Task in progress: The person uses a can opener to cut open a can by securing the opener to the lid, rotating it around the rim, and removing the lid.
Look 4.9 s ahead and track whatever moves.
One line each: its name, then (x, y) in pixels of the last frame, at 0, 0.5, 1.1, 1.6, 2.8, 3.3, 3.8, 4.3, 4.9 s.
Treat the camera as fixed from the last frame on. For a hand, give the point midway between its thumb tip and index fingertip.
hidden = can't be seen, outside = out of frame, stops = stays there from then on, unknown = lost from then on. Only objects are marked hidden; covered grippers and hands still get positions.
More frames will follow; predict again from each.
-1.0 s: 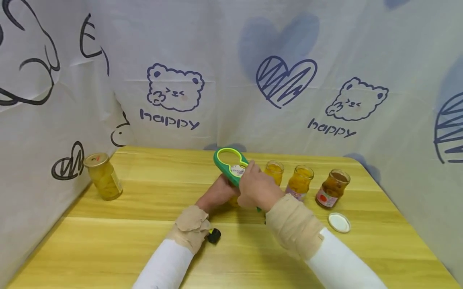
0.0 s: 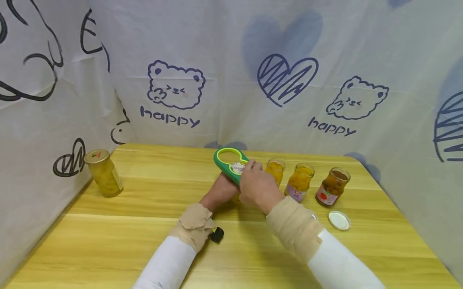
green and yellow jar opener: (241, 173) (242, 172) (241, 172) (240, 173) (241, 172) (244, 159) (254, 163) (263, 170) (265, 177)
glass jar of yellow fruit: (237, 193) (238, 192) (238, 192) (237, 191) (235, 192) (237, 186) (237, 183) (239, 180) (240, 176)
white jar lid: (238, 169) (238, 169) (237, 170) (237, 171) (237, 171) (242, 157) (250, 161) (259, 165) (263, 170)
left hand: (247, 174) (245, 176) (246, 179) (243, 182) (243, 184) (244, 179) (244, 178) (245, 174) (244, 171)
right hand: (246, 173) (246, 173) (245, 173) (245, 174) (245, 173) (250, 161) (251, 171) (254, 185) (254, 188)

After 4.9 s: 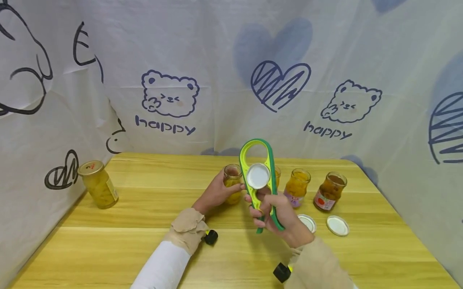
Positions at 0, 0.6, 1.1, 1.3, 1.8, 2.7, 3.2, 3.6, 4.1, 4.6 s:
green and yellow jar opener: (260, 183) (263, 184) (261, 188) (263, 189) (262, 191) (264, 190) (281, 177) stops
white jar lid: (258, 176) (262, 175) (258, 179) (256, 181) (255, 184) (254, 182) (246, 185) (249, 200) (244, 213) (242, 218)
left hand: (241, 177) (232, 169) (248, 165) (260, 178) (258, 182) (257, 183) (253, 186) (252, 203) (245, 215) (243, 222)
right hand: (249, 194) (250, 194) (250, 199) (253, 204) (250, 206) (257, 208) (267, 191) stops

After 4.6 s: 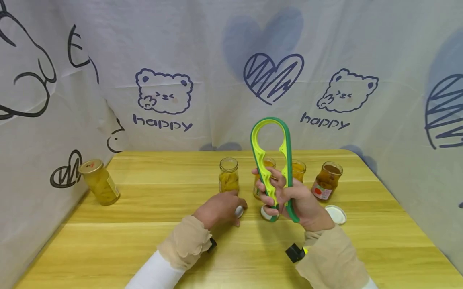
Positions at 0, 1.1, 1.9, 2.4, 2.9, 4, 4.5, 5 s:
green and yellow jar opener: (274, 168) (267, 172) (264, 172) (262, 174) (260, 174) (222, 162) (201, 164) (196, 169)
labeled glass jar of pale yellow fruit: (101, 184) (101, 184) (104, 181) (119, 181) (148, 180) (191, 182) (195, 185) (192, 188)
gold jar lid with white underside: (90, 166) (90, 166) (95, 165) (110, 165) (142, 163) (188, 165) stops
left hand: (240, 216) (166, 159) (108, 162) (126, 163) (156, 164) (199, 170) stops
right hand: (262, 184) (254, 185) (252, 184) (250, 186) (248, 187) (223, 169) (209, 170) (204, 172)

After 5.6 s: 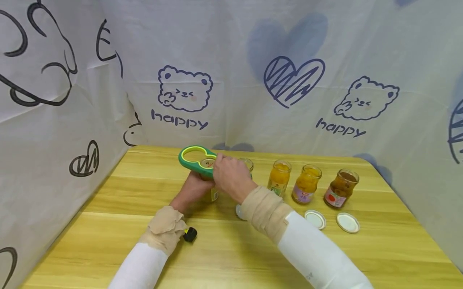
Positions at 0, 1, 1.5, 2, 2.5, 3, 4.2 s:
green and yellow jar opener: (211, 167) (209, 169) (209, 170) (208, 170) (210, 166) (225, 165) (249, 175)
labeled glass jar of pale yellow fruit: (208, 185) (206, 188) (206, 189) (206, 191) (205, 189) (206, 185) (211, 175)
gold jar lid with white underside: (208, 164) (206, 167) (205, 168) (204, 169) (207, 163) hidden (245, 168)
left hand: (217, 171) (217, 175) (215, 178) (214, 180) (215, 180) (217, 179) (215, 163)
right hand: (220, 169) (218, 171) (219, 172) (217, 170) (219, 169) (232, 176) (237, 190)

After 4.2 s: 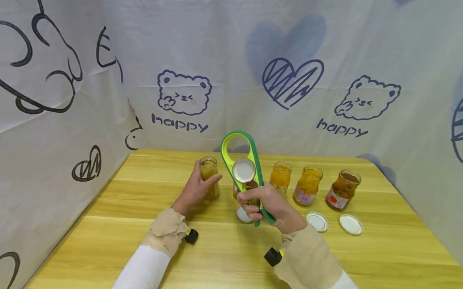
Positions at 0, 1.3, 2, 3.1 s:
green and yellow jar opener: (247, 177) (248, 180) (241, 188) (251, 178)
gold jar lid with white underside: (244, 170) (244, 172) (234, 180) (225, 177)
left hand: (215, 166) (228, 158) (240, 177) (235, 176)
right hand: (235, 192) (238, 193) (233, 202) (243, 189)

